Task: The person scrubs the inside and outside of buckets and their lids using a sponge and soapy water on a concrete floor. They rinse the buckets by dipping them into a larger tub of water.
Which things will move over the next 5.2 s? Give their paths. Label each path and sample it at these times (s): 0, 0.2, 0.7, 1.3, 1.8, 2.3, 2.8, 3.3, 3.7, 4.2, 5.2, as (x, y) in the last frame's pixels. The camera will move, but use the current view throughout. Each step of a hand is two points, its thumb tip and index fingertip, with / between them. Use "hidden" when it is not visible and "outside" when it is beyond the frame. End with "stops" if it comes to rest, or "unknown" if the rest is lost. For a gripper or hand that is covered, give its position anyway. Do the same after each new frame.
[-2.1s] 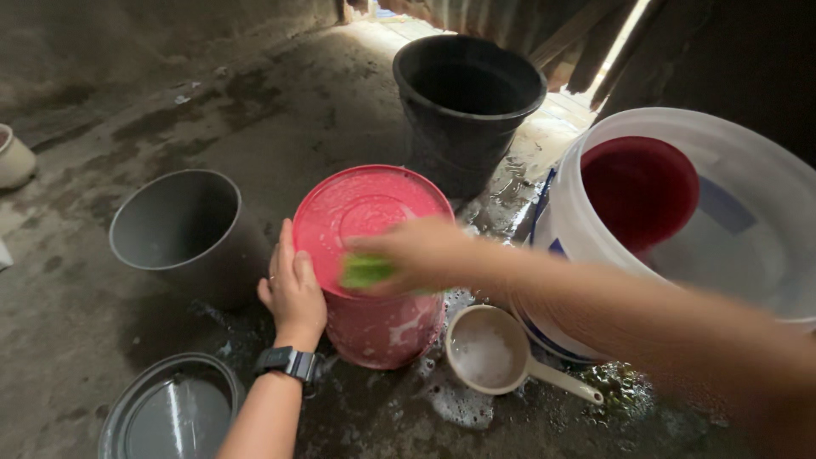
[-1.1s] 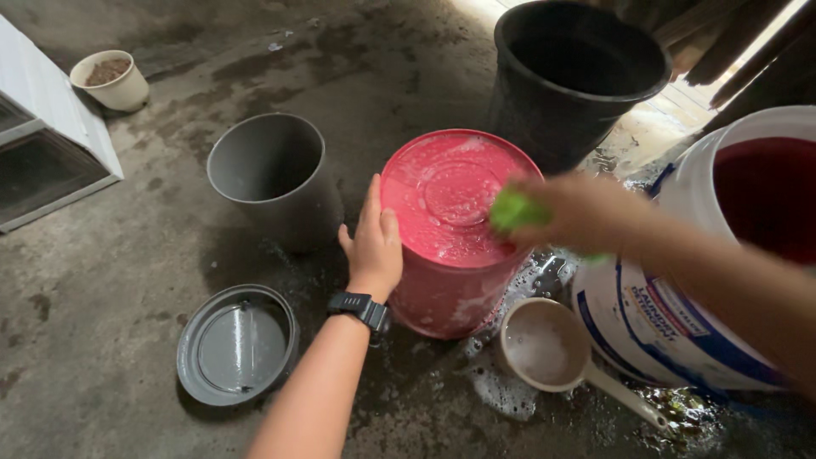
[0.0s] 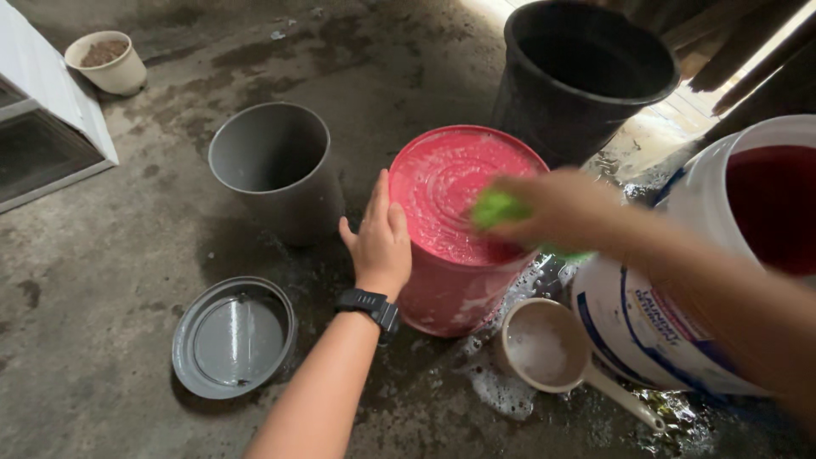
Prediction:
pink plastic bucket: (463, 232) (467, 241) (470, 241) (474, 230) (477, 235) (461, 263) (457, 254) (450, 259) (391, 233) (383, 221) (378, 215)
green scrub brush: (505, 212) (410, 171) (440, 158) (483, 219) (521, 232) (412, 171) (526, 204) (516, 254) (515, 214) (454, 238) (455, 234)
left hand: (396, 206)/(382, 172) (394, 207)/(381, 176) (402, 210)/(387, 172) (342, 188)/(374, 187) (414, 199)/(393, 162) (381, 187)/(388, 161) (381, 184)/(381, 163) (385, 181)/(387, 160) (311, 204)/(287, 160) (404, 220)/(412, 181) (411, 223)/(424, 194)
right hand: (492, 234)/(489, 191) (399, 190)/(403, 138) (424, 173)/(432, 117) (473, 243)/(472, 175) (495, 259)/(494, 202) (407, 193)/(412, 135) (502, 224)/(510, 185) (505, 294)/(478, 228) (503, 201)/(524, 164) (453, 207)/(457, 196) (447, 231)/(475, 205)

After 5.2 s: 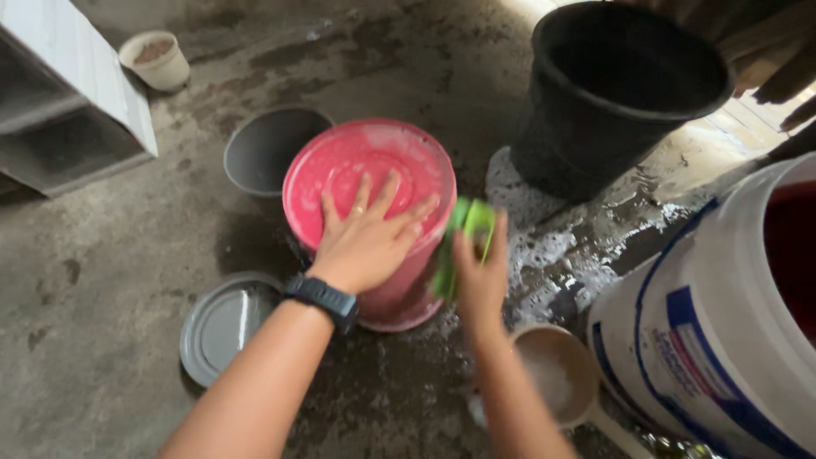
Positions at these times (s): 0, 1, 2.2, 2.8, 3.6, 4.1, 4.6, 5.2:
pink plastic bucket: (376, 222) (372, 227) (398, 228) (394, 223) (396, 226) (376, 232) (382, 234) (411, 281)
green scrub brush: (467, 242) (488, 239) (345, 139) (416, 235) (479, 213) (437, 202) (461, 210) (428, 259)
left hand: (415, 230)/(432, 200) (439, 229)/(442, 207) (332, 189)/(320, 163) (333, 191)/(314, 164) (334, 190)/(316, 162) (293, 205)/(294, 186) (283, 230)/(290, 208) (299, 249)/(341, 257)
right hand: (457, 239)/(491, 212) (471, 244)/(518, 192) (348, 165)/(338, 101) (396, 270)/(392, 197) (444, 236)/(430, 190) (427, 226)/(436, 170) (448, 216)/(486, 150) (421, 283)/(437, 226)

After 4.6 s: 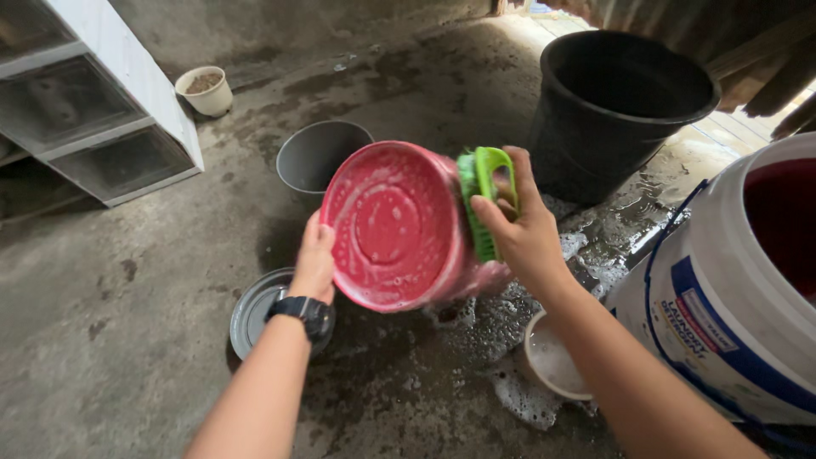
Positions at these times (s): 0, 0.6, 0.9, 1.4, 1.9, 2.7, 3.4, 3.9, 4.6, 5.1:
pink plastic bucket: (414, 227) (441, 268) (469, 249) (479, 250) (478, 244) (461, 251) (473, 235) (413, 280) (471, 265) (468, 261)
green scrub brush: (486, 198) (454, 248) (443, 246) (432, 223) (435, 228) (514, 195) (462, 189) (484, 225) (448, 244) (402, 258)
left hand: (327, 226)/(332, 208) (340, 241)/(374, 253) (393, 266)/(395, 265) (408, 261)/(393, 221) (428, 301)/(397, 219) (419, 301)/(385, 220) (447, 210)/(440, 175) (357, 233)/(362, 230) (419, 273)/(419, 251) (423, 342)/(417, 348)
right hand: (476, 201)/(506, 149) (448, 269)/(462, 219) (444, 265)/(448, 236) (422, 242)/(433, 197) (430, 248)/(442, 210) (502, 211)/(522, 176) (464, 215)/(465, 135) (468, 237)/(493, 198) (448, 279)/(452, 252) (410, 300)/(415, 270)

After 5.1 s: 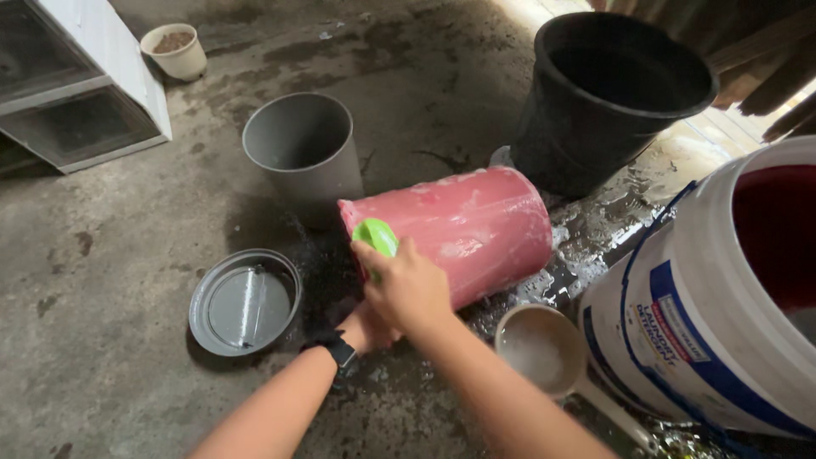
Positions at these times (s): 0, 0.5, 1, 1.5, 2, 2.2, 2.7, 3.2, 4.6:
pink plastic bucket: (449, 245) (428, 234) (437, 244) (442, 247) (431, 239) (428, 240) (440, 250) (422, 242) (419, 210)
green scrub brush: (376, 241) (436, 245) (389, 247) (412, 236) (401, 249) (524, 198) (491, 199) (438, 227) (492, 204)
left hand: (399, 325)/(392, 332) (372, 243)/(366, 230) (380, 265)/(384, 241) (403, 312)/(411, 289) (374, 239)/(370, 225) (380, 253)/(376, 231) (406, 335)/(405, 332) (421, 347)/(410, 330) (448, 286)/(424, 268)
right hand: (382, 285)/(389, 254) (429, 284)/(425, 244) (403, 275)/(411, 247) (414, 268)/(414, 239) (412, 283)/(403, 253) (502, 222)/(506, 212) (468, 220)/(494, 212) (421, 256)/(448, 239) (480, 216)/(488, 180)

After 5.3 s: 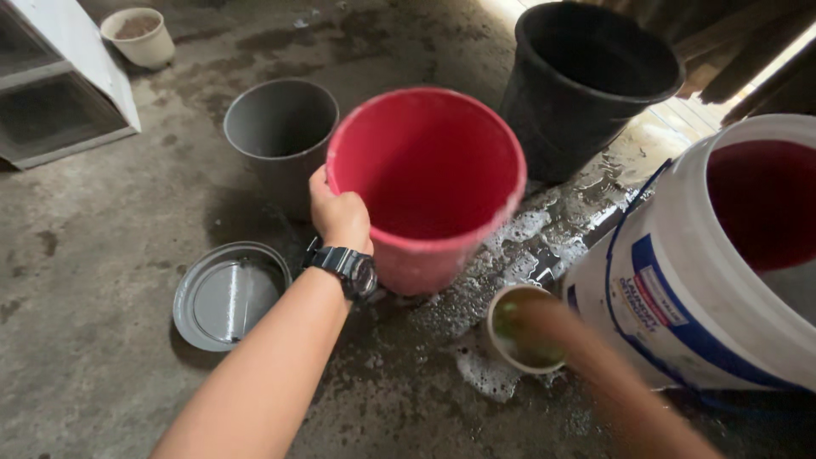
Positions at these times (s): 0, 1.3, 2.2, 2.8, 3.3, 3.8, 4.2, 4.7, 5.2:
pink plastic bucket: (426, 189) (450, 184) (450, 184) (450, 184) (450, 184) (450, 184) (437, 192) (460, 178) (462, 201)
green scrub brush: (516, 325) (544, 328) (544, 328) (544, 328) (544, 328) (544, 328) (548, 281) (555, 208) hidden
dark red water dipper: (762, 204) (804, 173) (766, 209) (709, 189) (739, 182) (745, 210) (750, 200) stops
left hand: (348, 195)/(334, 156) (665, 202)/(684, 140) (655, 259)/(649, 234) (599, 267)/(586, 252) (590, 265)/(596, 257) (477, 179)/(478, 145) (358, 172)/(336, 133) (398, 125)/(429, 89) (461, 159)/(508, 136)
right hand: (506, 341)/(498, 325) (741, 258)/(725, 250) outside outside outside outside (507, 325)/(512, 312) (556, 231)/(546, 207) (457, 274)/(452, 270)

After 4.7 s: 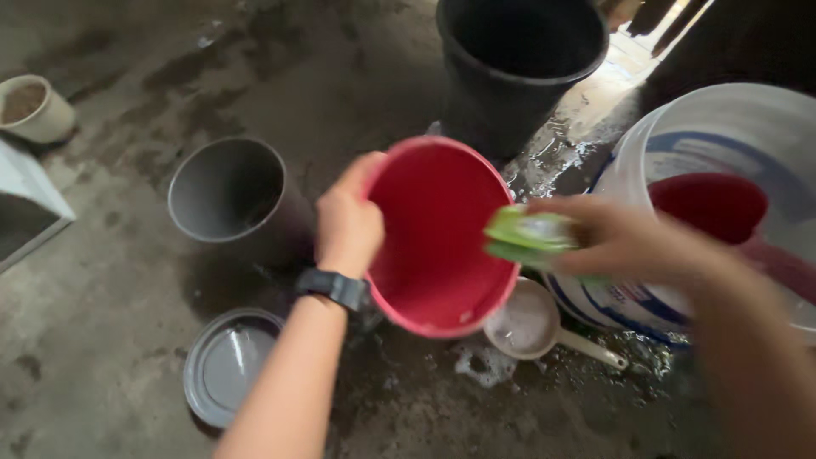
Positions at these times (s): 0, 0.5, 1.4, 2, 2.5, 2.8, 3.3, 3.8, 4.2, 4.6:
pink plastic bucket: (436, 237) (443, 258) (449, 263) (450, 265) (446, 264) (442, 262) (436, 274) (446, 254) (444, 243) (451, 256)
green scrub brush: (532, 237) hidden hidden hidden hidden (434, 320) (463, 310) (516, 300) (572, 290) hidden
left hand: (359, 195)/(381, 151) (430, 210)/(470, 179) (454, 217)/(493, 184) (428, 216)/(464, 182) (436, 211)/(474, 175) (386, 216)/(418, 179) (417, 225)/(450, 186) (395, 211)/(423, 174) (395, 194)/(425, 155) (425, 194)/(467, 163)
right hand: (539, 264)/(523, 236) (449, 288)/(444, 283) (440, 276)/(427, 268) (413, 298)/(410, 297) (408, 301)/(411, 302) (424, 330)/(420, 325) (464, 328)/(456, 322) (503, 338)/(486, 329) (551, 317)/(533, 317) (417, 295)/(402, 283)

